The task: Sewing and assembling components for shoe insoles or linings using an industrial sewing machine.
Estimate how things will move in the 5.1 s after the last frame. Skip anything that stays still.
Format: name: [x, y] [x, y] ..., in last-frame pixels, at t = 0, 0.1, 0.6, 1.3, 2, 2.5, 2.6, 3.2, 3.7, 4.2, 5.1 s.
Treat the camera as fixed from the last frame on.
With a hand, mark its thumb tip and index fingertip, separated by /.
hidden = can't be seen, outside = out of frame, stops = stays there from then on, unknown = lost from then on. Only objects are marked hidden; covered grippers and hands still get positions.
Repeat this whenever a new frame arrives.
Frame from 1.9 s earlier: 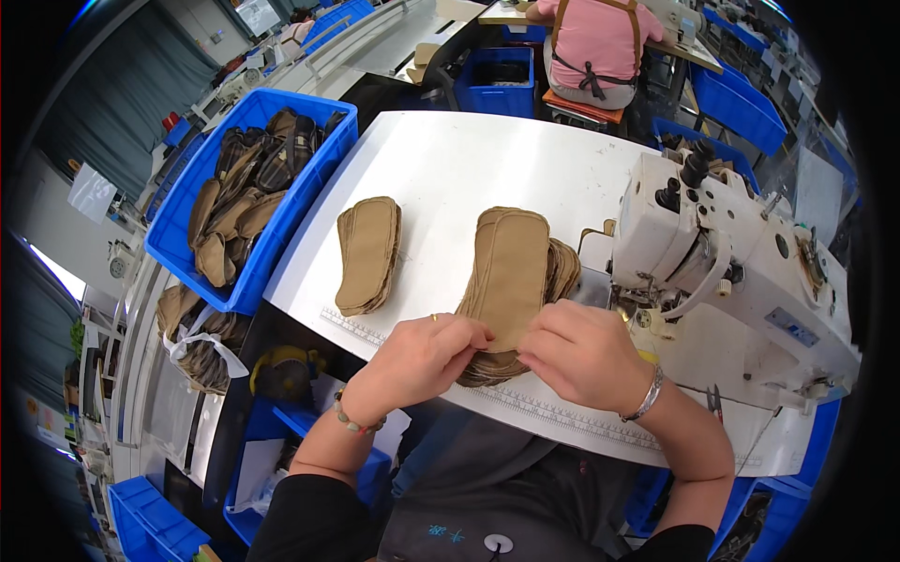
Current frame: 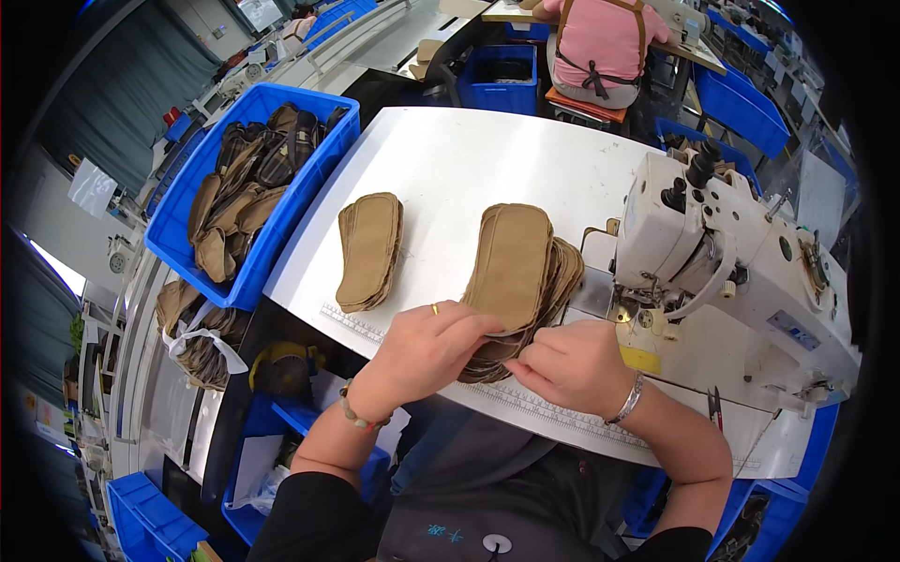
left hand: [479, 341]/[489, 324] [471, 335]/[484, 324] [478, 340]/[484, 328] [464, 340]/[482, 333] [474, 333]/[476, 327] [483, 351]/[489, 341] [485, 352]/[489, 339] [462, 344]/[483, 340] [466, 341]/[478, 334] stops
right hand: [519, 363]/[529, 356] [516, 363]/[525, 357] [515, 371]/[521, 365] [516, 371]/[517, 354] [517, 363]/[520, 355] [519, 362]/[517, 350] [522, 358]/[516, 346] [525, 368]/[511, 360] [519, 365]/[518, 355] [526, 355]/[524, 348] [523, 373]/[521, 362]

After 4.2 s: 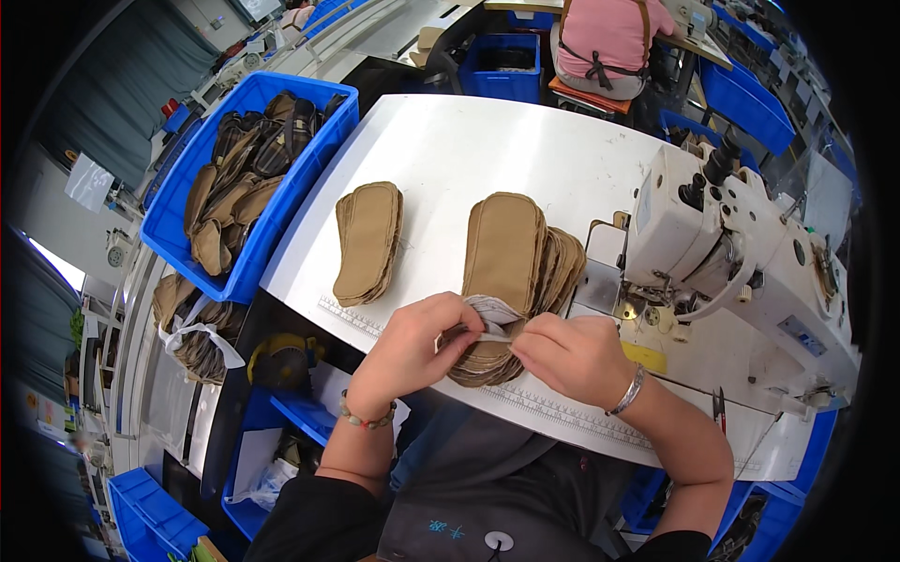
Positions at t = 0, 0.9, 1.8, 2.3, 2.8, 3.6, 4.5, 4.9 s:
bunch of tan fabric insole pieces with grey backing: [503, 260] [502, 259] [494, 260] [512, 267] [519, 273] [514, 270] stops
left hand: [473, 340]/[474, 335] [464, 332]/[477, 332] [457, 336]/[473, 338] [469, 373]/[490, 353] [473, 377]/[494, 357] [478, 351]/[477, 346] [479, 363]/[486, 349] [459, 350]/[465, 350]
right hand: [529, 352]/[527, 346] [526, 370]/[524, 360] [526, 365]/[511, 350] [521, 365]/[521, 360] [523, 364]/[523, 360] [516, 376]/[515, 369] [514, 363]/[516, 358] [523, 369]/[528, 361]

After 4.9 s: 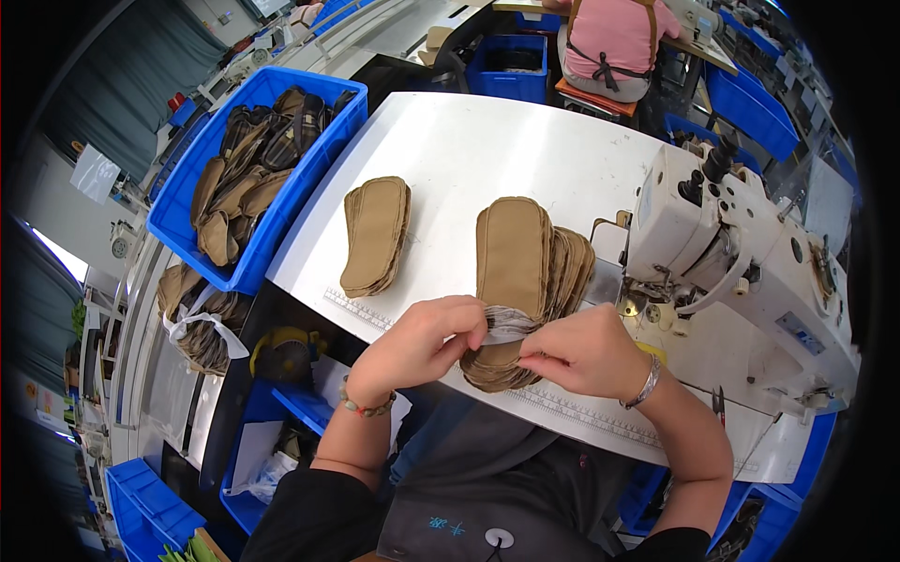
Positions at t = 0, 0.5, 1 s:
bunch of tan fabric insole pieces with grey backing: [512, 264] [512, 264] [432, 187]
left hand: [462, 343]/[468, 342] [484, 360]/[495, 326] [378, 197]/[372, 164]
right hand: [525, 361]/[530, 354] [523, 350]/[534, 346] [515, 357]/[514, 338]

